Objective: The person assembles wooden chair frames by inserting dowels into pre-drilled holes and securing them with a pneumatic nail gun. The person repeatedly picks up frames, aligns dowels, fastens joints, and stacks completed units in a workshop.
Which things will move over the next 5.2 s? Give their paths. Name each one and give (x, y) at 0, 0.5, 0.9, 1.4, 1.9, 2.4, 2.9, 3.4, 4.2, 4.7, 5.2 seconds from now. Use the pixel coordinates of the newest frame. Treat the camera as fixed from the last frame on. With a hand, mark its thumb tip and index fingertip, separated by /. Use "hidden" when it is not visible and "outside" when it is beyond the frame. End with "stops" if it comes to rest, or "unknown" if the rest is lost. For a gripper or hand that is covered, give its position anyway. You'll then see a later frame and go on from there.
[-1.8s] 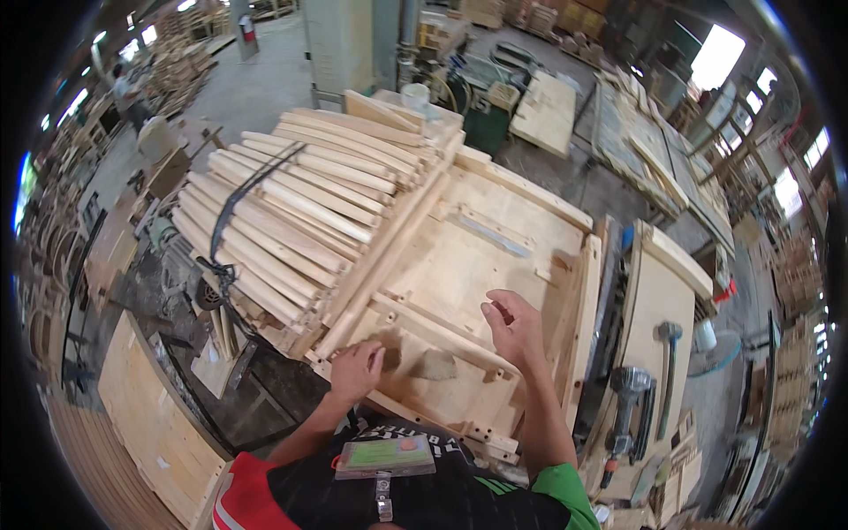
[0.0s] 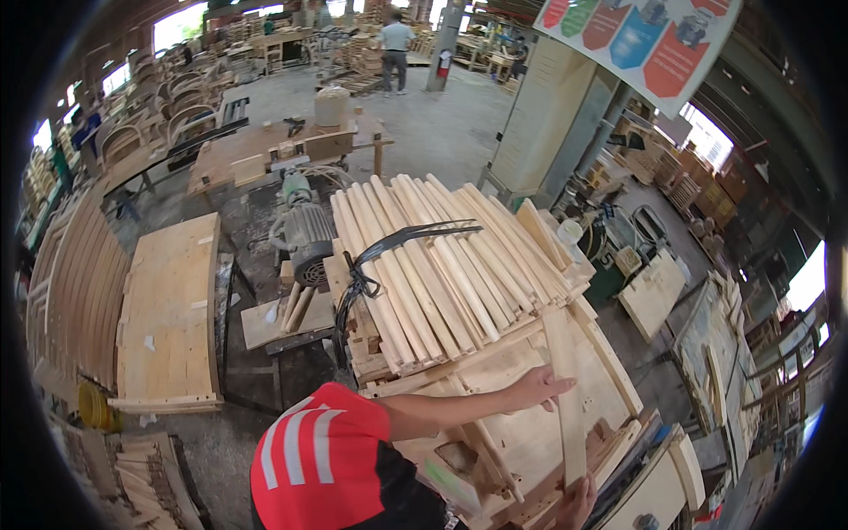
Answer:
flat grooved wooden back rail: (567, 395) (567, 405) (584, 396) (583, 376) (577, 379) (586, 388) stops
curved wooden chair leg: (612, 457) (612, 457) (612, 457) (612, 457) (612, 457) (612, 457) outside outside (605, 490) (600, 480) (600, 464)
left hand: (571, 383)/(571, 380) (578, 402)/(574, 407) (501, 350)/(502, 361) (493, 350)/(495, 361) (495, 352)/(496, 361) (504, 345)/(504, 354) (532, 404)/(527, 409) (505, 461)/(502, 456) (505, 478)/(505, 471) (503, 479)/(505, 471) (567, 447)/(572, 433)
right hand: (580, 483)/(583, 471) (563, 456)/(586, 440) (599, 424)/(615, 409) (587, 393)/(598, 380) (577, 394)/(587, 387) (568, 396)/(587, 390) outside (497, 502)/(504, 498) (497, 518)/(501, 527) stops

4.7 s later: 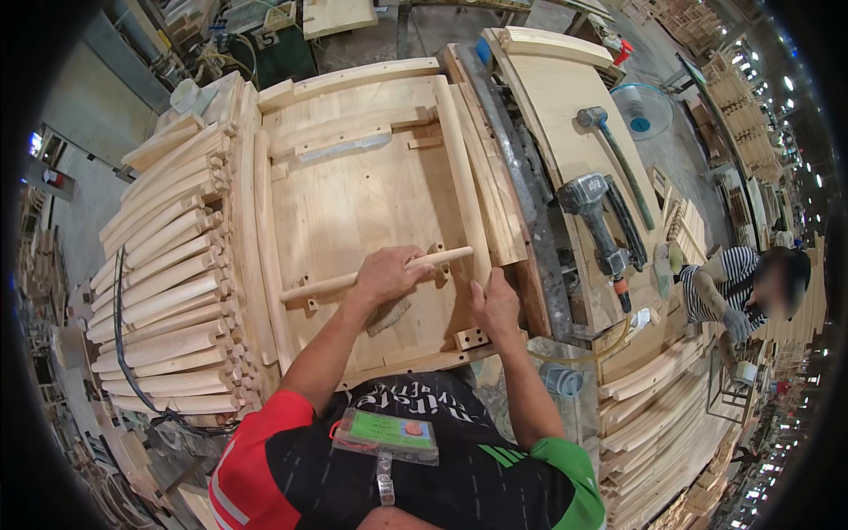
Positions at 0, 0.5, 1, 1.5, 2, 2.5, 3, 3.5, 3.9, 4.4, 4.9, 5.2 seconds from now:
curved wooden chair leg: (466, 199) (457, 190) (455, 183) (451, 182) (451, 183) (455, 191) stops
left hand: (430, 269)/(422, 260) (420, 175)/(405, 162) (407, 127)/(399, 108) (406, 128)/(398, 111) (405, 129)/(397, 111) (394, 141)/(366, 108) (384, 145)/(356, 114) stops
right hand: (474, 284)/(489, 281) (476, 286)/(490, 283) (477, 295)/(492, 291) (479, 295)/(493, 290) (480, 296)/(495, 289) (485, 312)/(501, 301) (491, 309)/(503, 309) stops

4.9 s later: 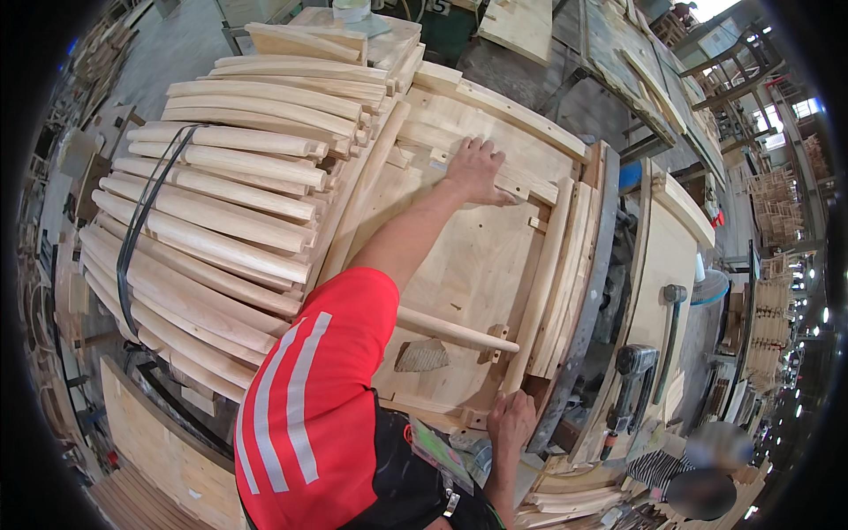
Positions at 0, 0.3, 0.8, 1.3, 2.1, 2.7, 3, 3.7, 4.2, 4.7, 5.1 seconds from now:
gray pneumatic nail gun: (631, 383) (631, 383) (631, 383) (632, 377) (504, 399) (501, 388) (502, 387) (491, 394) (402, 327) (390, 309) (405, 327)
left hand: (512, 201)/(498, 155) (507, 200)/(500, 155) (504, 197)/(501, 150) (507, 188)/(496, 147) (473, 372)/(478, 388) (466, 359)/(475, 369) (467, 361)/(477, 373) (451, 375)/(461, 383) (354, 330)/(383, 334) (340, 314)/(374, 310) (348, 320)/(382, 323)
right hand: (500, 398)/(510, 401) (499, 397)/(508, 401) (509, 401)/(517, 403) (618, 380)/(647, 366) (482, 423)/(513, 391) (478, 406)/(507, 391) (482, 407)/(510, 392) (474, 430)/(498, 387) (424, 360)/(392, 329) (414, 340)/(385, 316) (426, 370)/(390, 330)

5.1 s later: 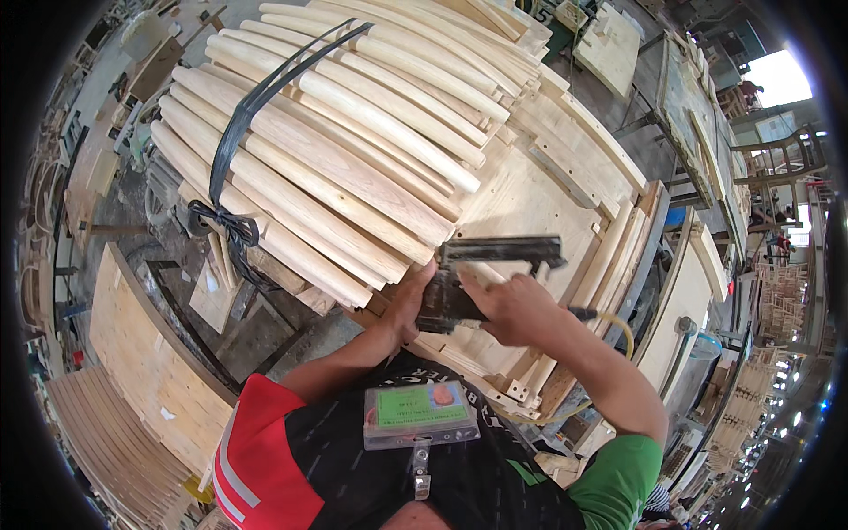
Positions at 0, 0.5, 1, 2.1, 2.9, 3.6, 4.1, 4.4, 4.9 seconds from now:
round wooden dowel crossbar: (494, 280) (494, 280) (494, 280) (521, 288) (561, 390) (321, 462) hidden hidden (116, 463)
flat grooved wooden back rail: (567, 156) (567, 156) (567, 156) (611, 135) (779, 144) hidden hidden hidden (45, 231)
curved wooden chair leg: (490, 191) (490, 191) (490, 191) (500, 175) (544, 266) hidden hidden hidden (151, 525)
curved wooden chair leg: (586, 289) (586, 289) (586, 289) (632, 298) (721, 409) hidden hidden hidden hidden
gray pneumatic nail gun: (480, 281) (626, 365) (649, 391) stops
left hand: (429, 260)/(456, 273) (431, 269)/(429, 250) (426, 269)/(427, 252) (408, 264)/(439, 234) (448, 352)/(452, 302) (215, 485)/(212, 473) (145, 516)/(150, 515) (149, 498)/(148, 504) (173, 471)/(169, 477)
right hand: (494, 324)/(471, 278) (600, 374)/(633, 358) (633, 390)/(659, 388) (565, 364)/(572, 361) (605, 444)/(621, 441) outside unknown

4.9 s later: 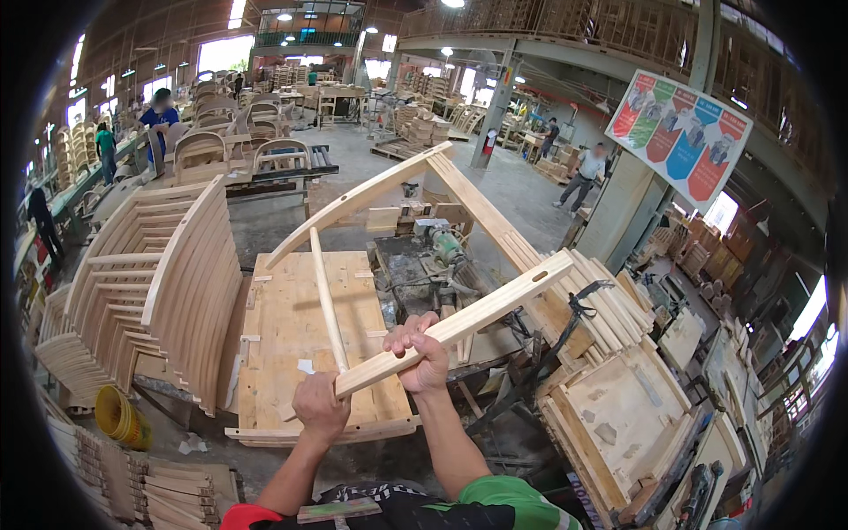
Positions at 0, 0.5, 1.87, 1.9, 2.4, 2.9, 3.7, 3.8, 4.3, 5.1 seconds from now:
round wooden dowel crossbar: (327, 299) (327, 294) (348, 298) (347, 302) (335, 370) (324, 373) (322, 377) (321, 377) (328, 377) (342, 375)
flat grooved wooden back rail: (488, 212) (465, 194) (367, 115) (367, 122) (329, 272) (313, 283) (312, 285) (311, 286) (317, 286) (327, 284)
curved wooden chair leg: (450, 331) (457, 316) (253, 217) (253, 220) (264, 333) (255, 343) (255, 355) (255, 355) (257, 356) (273, 350)
curved wooden chair leg: (355, 196) (325, 178) (451, 241) (452, 245) (411, 332) (393, 336) (396, 343) (396, 340) (406, 342) (411, 336)
left hand: (346, 382)/(338, 378) (370, 380)/(364, 377) (263, 318)/(261, 321) (262, 318)/(261, 322) (271, 376)/(263, 384) (263, 381)/(253, 390) (264, 386)/(254, 395) (265, 388)/(253, 397) (260, 343)/(251, 348) (271, 343)/(262, 343)
right hand: (414, 335)/(422, 329) (439, 324)/(438, 317) (421, 303)/(428, 300) (423, 306)/(428, 305) (406, 377)/(409, 377) (389, 375)/(394, 378) (393, 375)/(404, 376) (394, 376)/(406, 378) (391, 342)/(396, 345) (396, 333)/(399, 340)

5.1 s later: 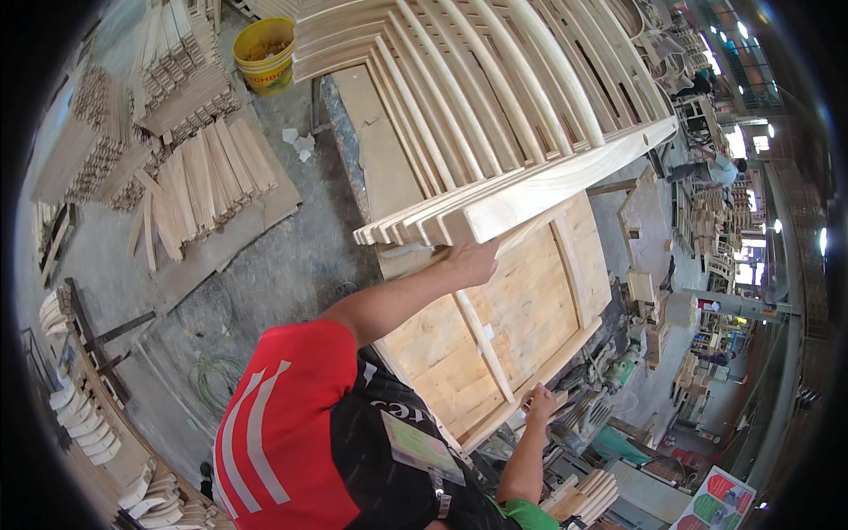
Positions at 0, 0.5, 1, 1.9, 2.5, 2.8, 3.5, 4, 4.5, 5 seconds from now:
round wooden dowel crossbar: (484, 344) (477, 342) (477, 343) (648, 379) (625, 400) (572, 387) (555, 405) (557, 402) (540, 403) (546, 389)
flat grooved wooden back rail: (571, 269) (578, 276) (579, 282) (794, 356) (740, 405) (721, 373) (712, 385) (708, 418) (707, 418) (732, 382)
curved wooden chair leg: (484, 258) (484, 254) (484, 254) (715, 346) (695, 346) (640, 254) (635, 260) (658, 324) (657, 351) (662, 319)
curved wooden chair leg: (537, 380) (531, 383) (529, 374) (676, 397) (648, 452) (625, 472) (606, 483) (592, 453) (587, 439) (599, 426)
left hand: (495, 266)/(489, 249) (494, 260)/(490, 238) (451, 282)/(454, 250) (611, 426)/(624, 385) (559, 408)/(593, 393) (541, 304)/(566, 253) (530, 306)/(544, 296) (536, 338)/(564, 321) (502, 364)/(531, 354) (501, 365)/(530, 341)
right hand: (541, 380)/(533, 384) (532, 380)/(527, 381) (513, 381)/(510, 385) (654, 412)/(660, 405) (621, 445)/(625, 442) (575, 476)/(587, 466) (568, 485)/(577, 475) (581, 454)/(592, 435) (579, 437)/(581, 420) (566, 419)/(557, 414)

